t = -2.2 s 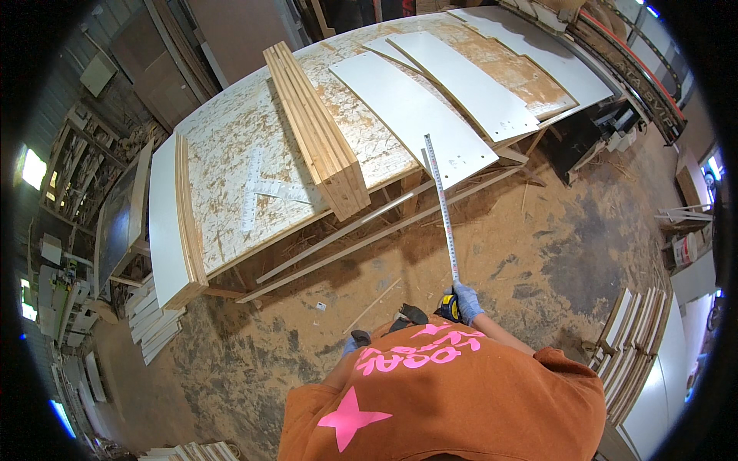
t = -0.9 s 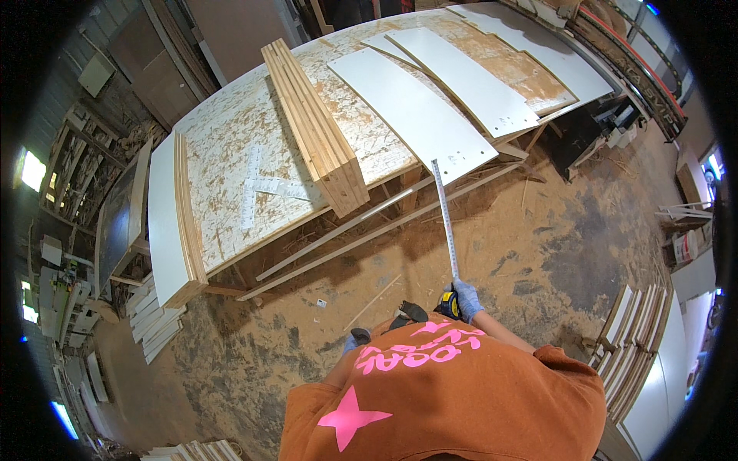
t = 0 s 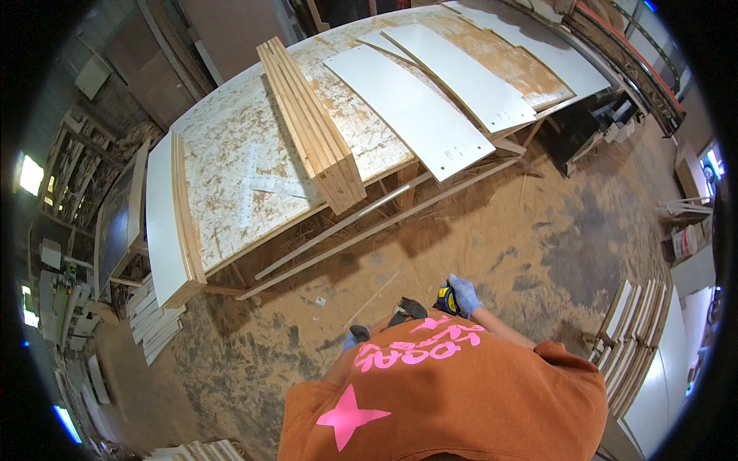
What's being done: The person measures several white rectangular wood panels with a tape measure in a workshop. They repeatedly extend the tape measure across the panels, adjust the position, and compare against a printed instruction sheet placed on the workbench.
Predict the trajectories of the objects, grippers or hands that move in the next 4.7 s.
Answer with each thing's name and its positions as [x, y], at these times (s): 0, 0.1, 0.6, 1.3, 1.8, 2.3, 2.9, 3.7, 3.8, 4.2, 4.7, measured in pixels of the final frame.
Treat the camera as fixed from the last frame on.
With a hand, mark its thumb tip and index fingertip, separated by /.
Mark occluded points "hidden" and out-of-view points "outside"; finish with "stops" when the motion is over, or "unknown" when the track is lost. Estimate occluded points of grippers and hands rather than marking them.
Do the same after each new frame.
yellow and black tape measure: [447, 300] [446, 300] [438, 303] [439, 303] [464, 273] [473, 257] [457, 250] [392, 231] [401, 228] [436, 234] [437, 237]
creased printed label strip: [283, 186] [283, 186] [283, 186] [283, 186] [283, 186] [283, 186] [283, 186] [283, 186] [283, 186] [283, 186] [272, 172]
left hand: [359, 326]/[363, 325] [358, 326]/[363, 325] [392, 293]/[393, 286] [433, 284]/[431, 279] [455, 250]/[455, 251] [467, 237]/[458, 228] [430, 243]/[434, 237] [306, 236]/[312, 232] [290, 237]/[297, 232] [279, 189]/[259, 198] [272, 178]/[266, 171]
right hand: [450, 275]/[442, 288] [449, 275]/[442, 287] [428, 281]/[428, 286] [432, 288]/[430, 282] [456, 253]/[451, 251] [463, 241]/[454, 238] [434, 245]/[426, 247] [383, 234]/[387, 240] [396, 233]/[401, 240] [428, 234]/[431, 240] [440, 237]/[437, 240]

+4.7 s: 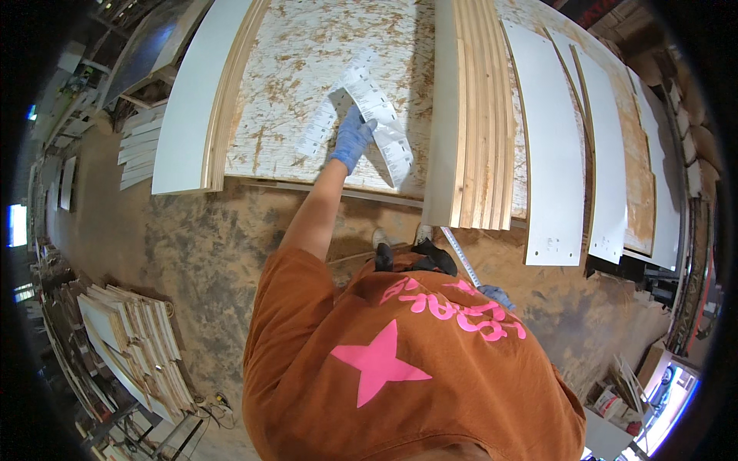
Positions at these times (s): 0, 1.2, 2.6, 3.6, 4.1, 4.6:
yellow and black tape measure: [480, 288] [457, 258] [452, 256] [456, 255] [468, 259] [424, 264]
creased printed label strip: [383, 122] [357, 148] [361, 134] [383, 139] [389, 130] [389, 130]
left hand: [374, 122]/[369, 105] [346, 149]/[342, 119] [345, 153]/[336, 117] [370, 147]/[362, 116] [375, 115]/[374, 96] [305, 103]/[296, 88]
right hand: [483, 292]/[477, 289] [466, 286]/[465, 284] [466, 288]/[463, 284] [468, 283]/[465, 283] [475, 291]/[474, 290] [438, 307]/[436, 307]

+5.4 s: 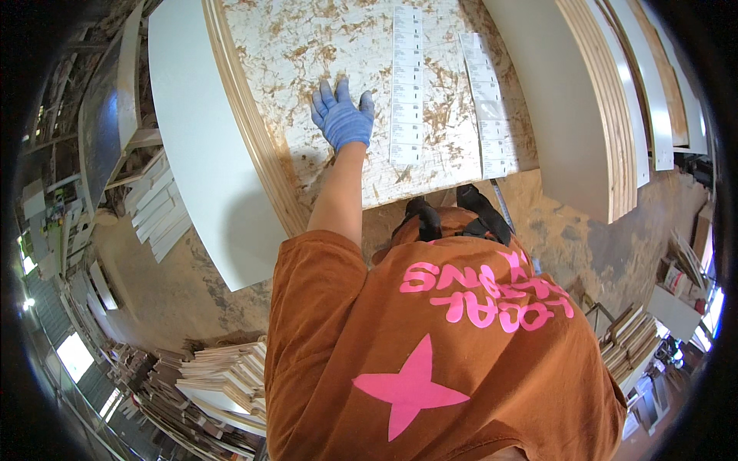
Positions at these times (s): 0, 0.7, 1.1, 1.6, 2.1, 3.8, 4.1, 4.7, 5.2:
flat printed label strip: [406, 84] [406, 84] [406, 84] [406, 84] [406, 84] [406, 84] [407, 85] [409, 87] [415, 107]
left hand: [368, 95]/[342, 78] [367, 95]/[342, 78] [368, 96]/[343, 79] [373, 97]/[343, 79] [380, 101]/[345, 79] [392, 109]/[353, 79] unknown
right hand: [528, 260]/[526, 260] [521, 264]/[519, 264] [518, 263]/[516, 263] [515, 264]/[513, 263] [512, 264]/[511, 263] [507, 258]/[506, 259] [508, 259]/[507, 258] [512, 262]/[511, 262] [508, 258]/[507, 258]

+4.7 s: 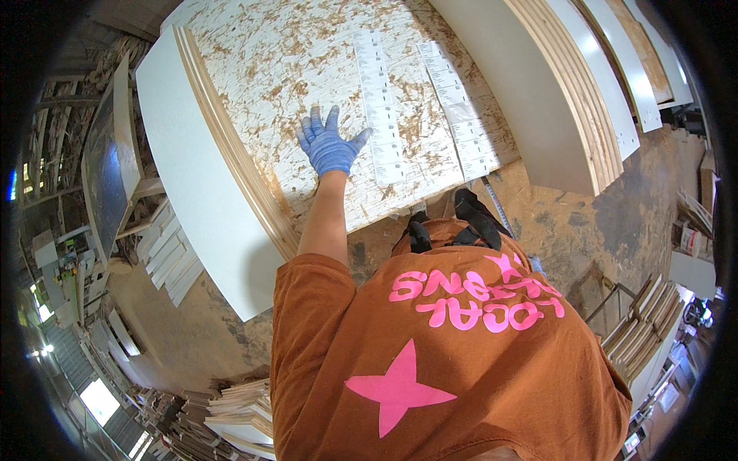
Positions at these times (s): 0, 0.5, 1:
flat printed label strip: [378, 107] [387, 125] [386, 126]
left hand: [369, 135]/[334, 109] [381, 153]/[362, 116] [374, 141]/[358, 115]

